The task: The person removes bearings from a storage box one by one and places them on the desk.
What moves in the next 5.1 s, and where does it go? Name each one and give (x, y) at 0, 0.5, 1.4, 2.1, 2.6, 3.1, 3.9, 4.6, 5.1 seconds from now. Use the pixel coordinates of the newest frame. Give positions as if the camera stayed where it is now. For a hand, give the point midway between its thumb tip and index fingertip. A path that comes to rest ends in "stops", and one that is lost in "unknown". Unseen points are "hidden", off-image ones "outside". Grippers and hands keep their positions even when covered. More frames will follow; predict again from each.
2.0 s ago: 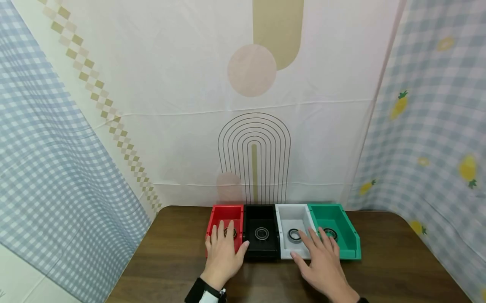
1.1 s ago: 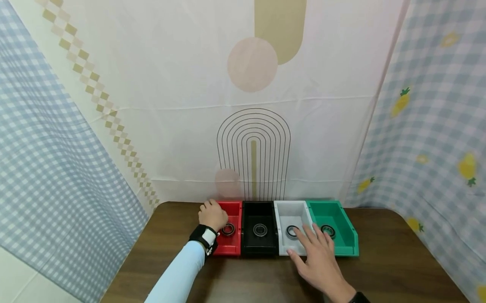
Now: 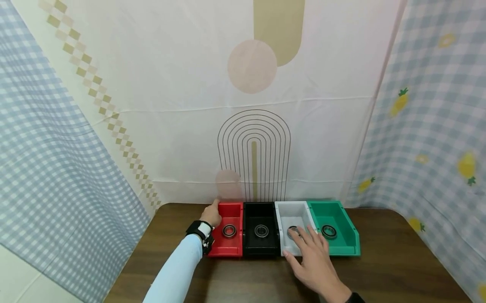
right hand: (288, 240) (288, 240) (285, 240) (275, 240) (273, 244) (272, 244) (234, 234) (228, 237) (230, 237)

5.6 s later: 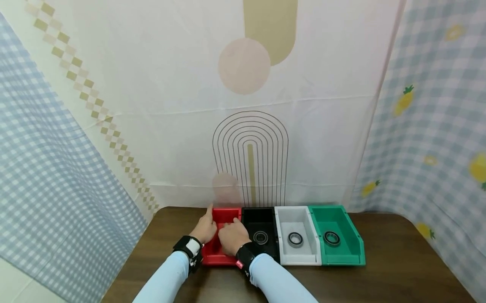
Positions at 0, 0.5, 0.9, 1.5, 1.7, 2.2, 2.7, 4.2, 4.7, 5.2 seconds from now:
black and silver ball bearing: hidden hidden hidden hidden hidden (221, 241) (220, 244) (221, 285) (223, 288) (221, 291)
right hand: (227, 242) (226, 241) (224, 240) (222, 237) (222, 238) (222, 239) (220, 243) (220, 286) (222, 289) (221, 291)

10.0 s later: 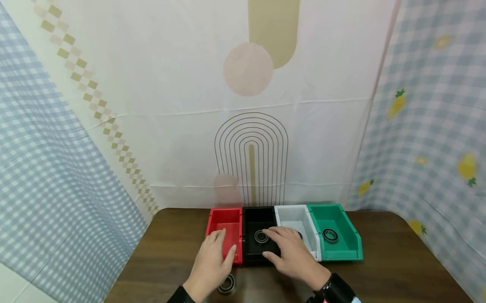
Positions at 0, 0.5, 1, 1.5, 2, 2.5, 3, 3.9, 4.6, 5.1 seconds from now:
left hand: (233, 238) (239, 240) (243, 231) (245, 220) (244, 221) (245, 220) (244, 221) (245, 227) stops
right hand: (265, 241) (270, 243) (268, 244) (266, 244) (259, 246) (258, 249) (260, 253) (258, 255) (259, 249) (260, 249)

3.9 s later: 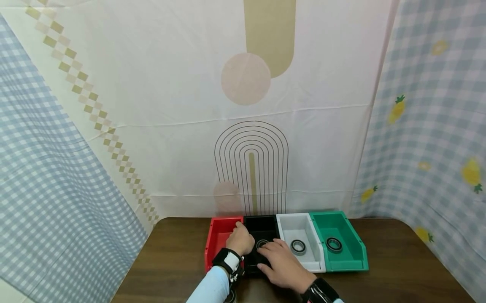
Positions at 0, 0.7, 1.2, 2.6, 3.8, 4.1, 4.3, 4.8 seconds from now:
black and silver ball bearing: (263, 245) hidden hidden hidden hidden (258, 252) (262, 256) (275, 275)
right hand: (259, 258) (261, 252) (262, 252) (262, 251) (261, 250) (259, 251) (260, 254) (271, 274)

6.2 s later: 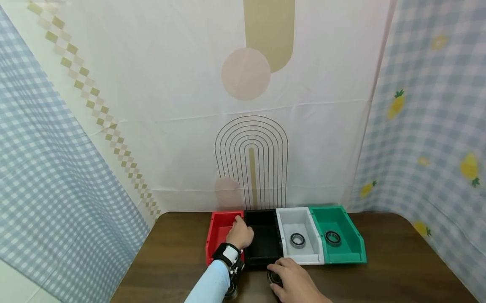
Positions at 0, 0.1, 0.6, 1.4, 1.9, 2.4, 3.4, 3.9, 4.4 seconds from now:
black and silver ball bearing: (274, 279) (275, 278) (273, 283) (266, 293) (262, 299) stops

